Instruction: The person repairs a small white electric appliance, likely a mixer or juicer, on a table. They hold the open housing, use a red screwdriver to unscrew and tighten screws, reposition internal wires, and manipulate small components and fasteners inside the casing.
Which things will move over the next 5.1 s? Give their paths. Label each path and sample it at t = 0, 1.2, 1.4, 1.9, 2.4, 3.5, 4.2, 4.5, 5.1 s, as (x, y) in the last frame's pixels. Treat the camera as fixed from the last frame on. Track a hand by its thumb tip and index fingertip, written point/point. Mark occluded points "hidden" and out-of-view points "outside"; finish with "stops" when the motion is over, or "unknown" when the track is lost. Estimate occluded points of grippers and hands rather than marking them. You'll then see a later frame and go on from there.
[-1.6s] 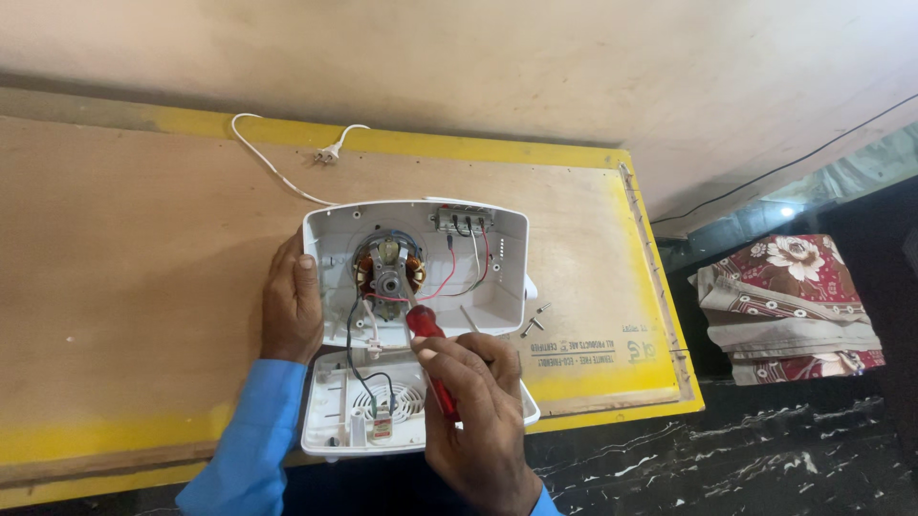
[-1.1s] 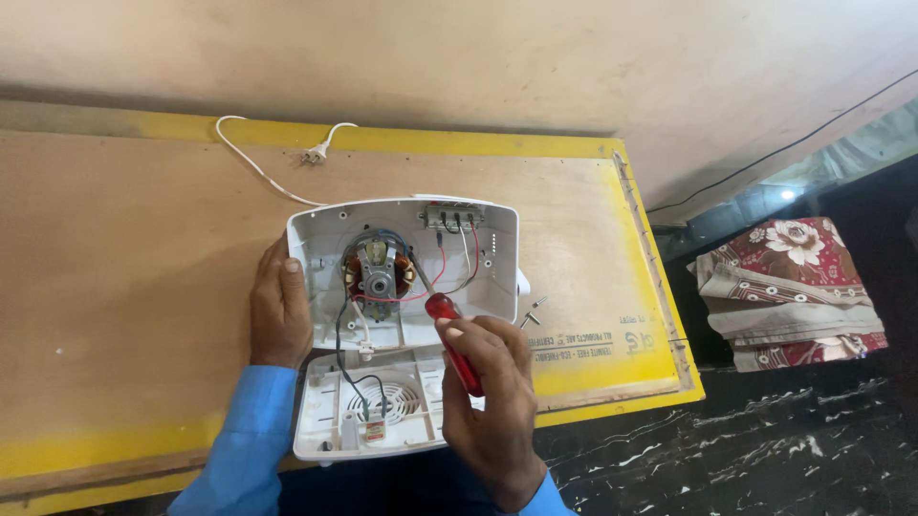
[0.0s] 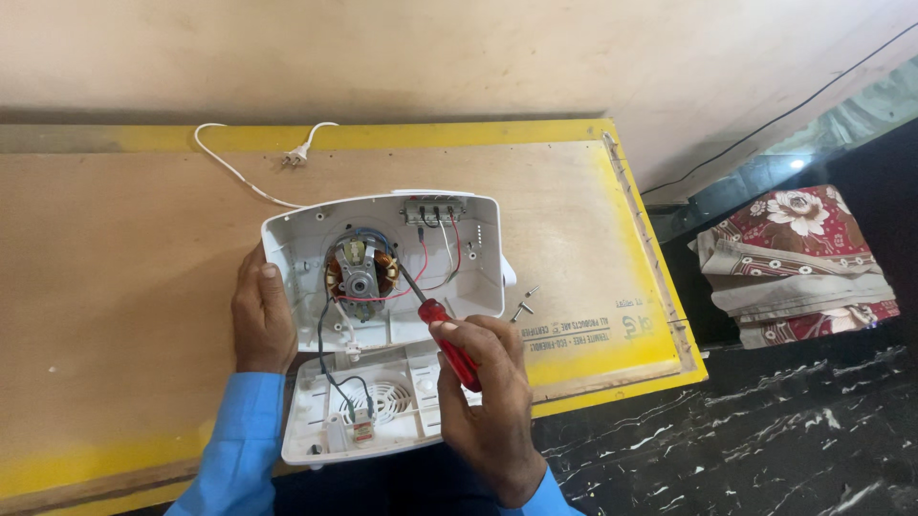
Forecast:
red-handled screwdriver: (438, 321) (439, 306) (447, 308) (493, 291) (487, 276) (496, 263) (509, 269) stops
right hand: (443, 357)/(448, 325) (447, 337)/(457, 295) (457, 339)/(477, 294) (497, 324)/(524, 291) (488, 310)/(514, 280) (498, 292)/(528, 254) (509, 296)/(543, 260) stops

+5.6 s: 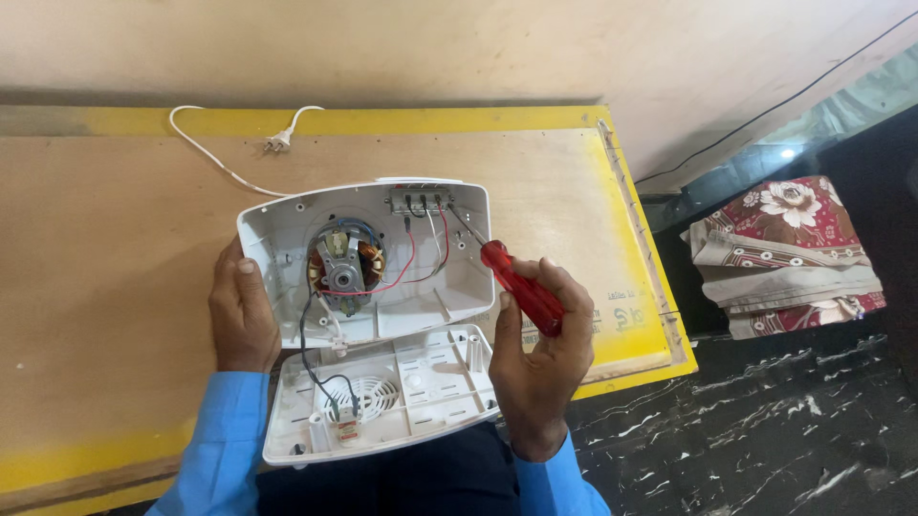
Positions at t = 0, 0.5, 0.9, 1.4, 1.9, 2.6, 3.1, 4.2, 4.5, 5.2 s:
red-handled screwdriver: (503, 265) (417, 302) (412, 308) (412, 313) (410, 311) (423, 310) (416, 316) (418, 313) stops
right hand: (503, 297)/(544, 261) (431, 335)/(452, 294) (422, 343)/(438, 302) (424, 345)/(438, 309) (422, 344)/(433, 305) (434, 341)/(455, 297) (429, 345)/(449, 300) (432, 338)/(453, 293) (432, 333)/(454, 285) (438, 333)/(463, 285)

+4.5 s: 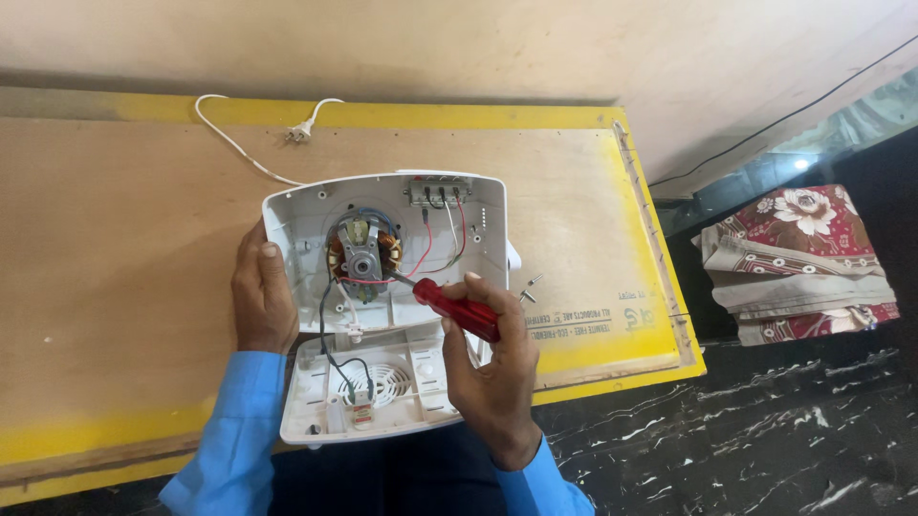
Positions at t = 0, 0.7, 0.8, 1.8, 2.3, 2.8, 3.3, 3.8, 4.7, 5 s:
red-handled screwdriver: (436, 297) (441, 296) (437, 299) (419, 314) (351, 318) (343, 326) (347, 327) (350, 322) (358, 309) (361, 312)
right hand: (448, 321)/(472, 274) (453, 321)/(480, 275) (451, 323)/(476, 276) (437, 350)/(465, 304) (372, 372)/(341, 327) (364, 394)/(318, 341) (366, 392)/(325, 342) (367, 388)/(334, 334) (375, 368)/(348, 321) (375, 371)/(358, 324)

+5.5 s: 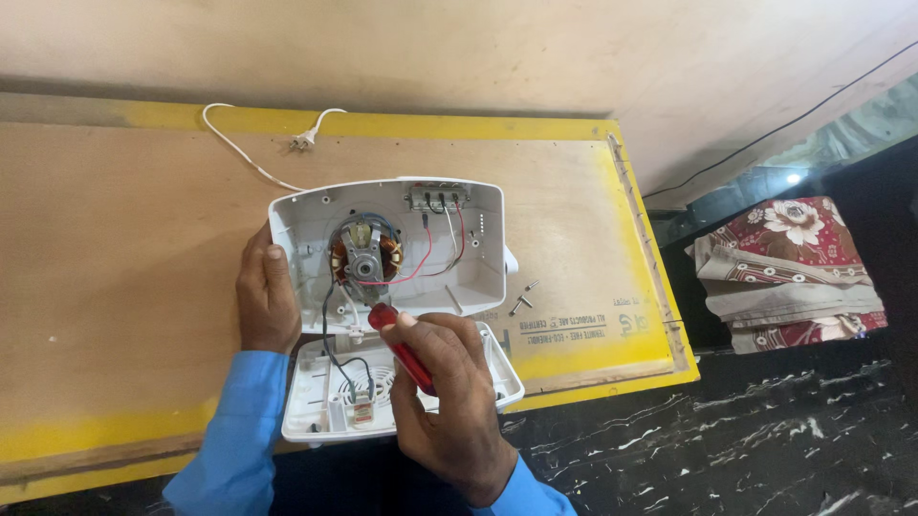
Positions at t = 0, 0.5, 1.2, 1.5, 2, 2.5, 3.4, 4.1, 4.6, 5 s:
red-handled screwdriver: (389, 324) (434, 302) (427, 307) (432, 306) (435, 314) (438, 313) (376, 345) (372, 341) (414, 328) (380, 327)
left hand: (274, 239)/(279, 211) (274, 240)/(278, 210) (274, 238)/(279, 210) (274, 238)/(279, 209) (275, 237)/(279, 208) (273, 238)/(279, 211) (276, 238)/(278, 208) (275, 240)/(278, 208) (263, 245)/(282, 214) (248, 258)/(278, 223)
right hand: (405, 366)/(406, 316) (443, 339)/(464, 299) (434, 338)/(449, 298) (438, 340)/(454, 301) (443, 346)/(460, 301) (447, 344)/(467, 299) (394, 379)/(391, 329) (389, 364)/(397, 307) (444, 346)/(481, 286) (406, 351)/(430, 280)

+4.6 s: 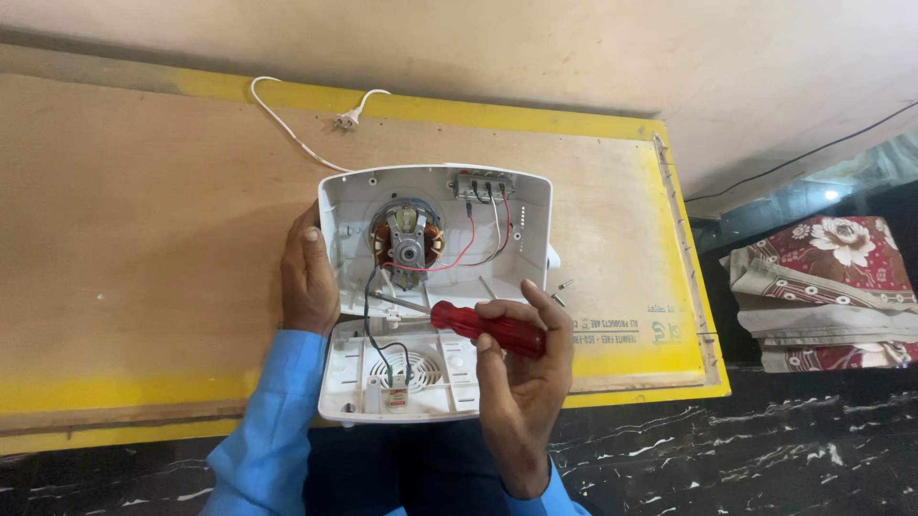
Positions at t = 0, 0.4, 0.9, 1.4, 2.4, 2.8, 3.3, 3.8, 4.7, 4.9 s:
red-handled screwdriver: (456, 318) (427, 315) (384, 301) (378, 298) (379, 296) (380, 296) (421, 305) (468, 316) (487, 342) (495, 330)
small dark screw: hidden hidden hidden hidden hidden hidden (338, 308) (362, 314) (373, 342) (357, 332)
left hand: (309, 221)/(327, 193) (295, 234)/(323, 201) (327, 246)/(323, 209) (327, 246)/(320, 214) (327, 246)/(324, 213) (327, 244)/(320, 212) (327, 242)/(321, 212) (259, 257)/(265, 238) (363, 347)/(372, 341) (343, 335)/(351, 330)
right hand: (485, 338)/(528, 281) (450, 340)/(484, 272) (392, 320)/(392, 239) (379, 313)/(381, 239) (382, 313)/(386, 248) (380, 312)/(383, 244) (450, 310)/(472, 247) (525, 319)/(536, 274) (544, 348)/(556, 292) (561, 341)/(575, 291)

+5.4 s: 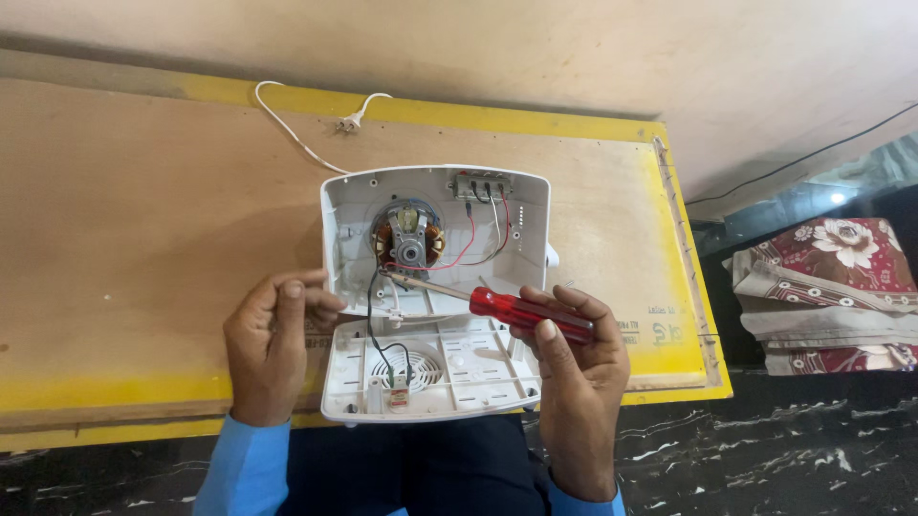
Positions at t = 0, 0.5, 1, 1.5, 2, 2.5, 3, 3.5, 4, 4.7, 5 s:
red-handled screwdriver: (491, 304) (416, 245) (420, 223) (421, 218) (393, 206) (444, 240) (518, 275) (500, 287) (495, 286) (542, 281) (530, 285)
small dark screw: (382, 272) (355, 214) (363, 186) (367, 181) (367, 181) hidden hidden hidden hidden hidden hidden
left hand: (306, 288)/(324, 282) (330, 208)/(327, 181) (336, 226)/(325, 181) stops
right hand: (547, 323)/(558, 290) (440, 271)/(451, 236) (436, 253)/(452, 216) (435, 246)/(448, 206) (393, 228)/(405, 188) (453, 264)/(472, 226) (534, 300)/(561, 270) (515, 307)/(537, 277) (510, 309)/(534, 279) (555, 308)/(584, 283) (543, 311)/(570, 285)

